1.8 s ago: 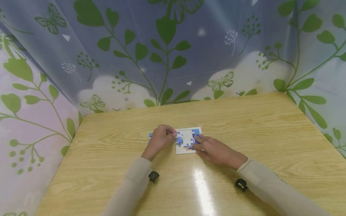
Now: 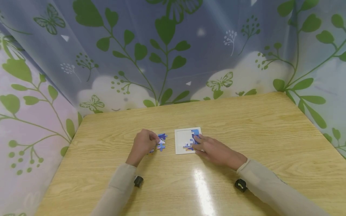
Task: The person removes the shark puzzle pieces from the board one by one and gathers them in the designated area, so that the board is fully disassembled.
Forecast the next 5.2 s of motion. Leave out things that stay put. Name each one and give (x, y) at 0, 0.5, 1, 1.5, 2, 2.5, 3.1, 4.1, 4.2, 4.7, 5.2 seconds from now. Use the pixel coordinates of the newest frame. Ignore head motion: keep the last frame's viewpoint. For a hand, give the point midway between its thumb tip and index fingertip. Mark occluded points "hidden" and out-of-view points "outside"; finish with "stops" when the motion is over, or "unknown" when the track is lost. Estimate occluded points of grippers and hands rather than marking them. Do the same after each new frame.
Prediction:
blue, white and orange edge puzzle piece: (188, 147) (188, 147) (188, 147) (188, 147) (189, 147) (189, 147) (189, 147) (181, 145) (178, 145) (166, 147) (162, 152)
left hand: (160, 140) (160, 139) (169, 140) (180, 142) (186, 144) (186, 144) (186, 143) (177, 141) (174, 140) (165, 142) (160, 147)

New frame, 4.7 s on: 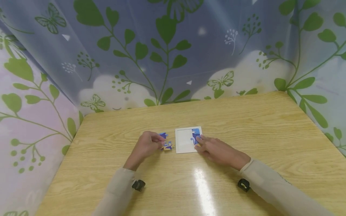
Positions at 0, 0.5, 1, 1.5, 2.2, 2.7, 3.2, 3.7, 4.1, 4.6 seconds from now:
blue, white and orange edge puzzle piece: (167, 146) (163, 151) stops
left hand: (165, 142) (161, 146) (159, 149) (159, 149) (166, 143) (180, 136) (190, 134) (193, 133) (193, 133) (190, 132)

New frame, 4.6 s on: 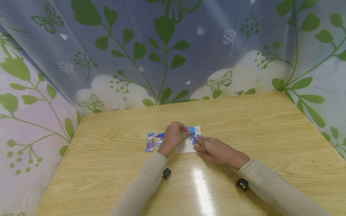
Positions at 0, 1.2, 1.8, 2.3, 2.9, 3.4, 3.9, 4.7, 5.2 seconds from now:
sky blue corner puzzle piece: (191, 130) (168, 132) (168, 134) (170, 135) (170, 135) (170, 135) hidden hidden hidden
left hand: (188, 132) (165, 133) (166, 135) (168, 136) (169, 136) (169, 136) (174, 134) (190, 137) (190, 138)

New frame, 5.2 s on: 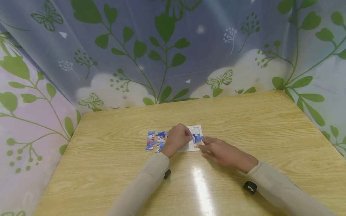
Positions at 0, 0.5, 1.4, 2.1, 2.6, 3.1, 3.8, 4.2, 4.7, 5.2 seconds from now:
dark blue shark edge puzzle piece: (197, 138) (197, 137) (189, 136) (172, 138) (169, 141) stops
left hand: (191, 136) (191, 136) (184, 135) (168, 137) (165, 141) (166, 141) (170, 140) (183, 138) (193, 140) (194, 140)

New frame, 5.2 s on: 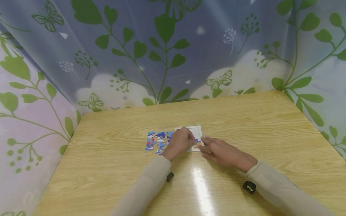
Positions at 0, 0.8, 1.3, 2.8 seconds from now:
orange and blue corner puzzle piece: (197, 143) (196, 142) (182, 141) (171, 152)
left hand: (194, 141) (192, 139) (179, 136) (169, 148)

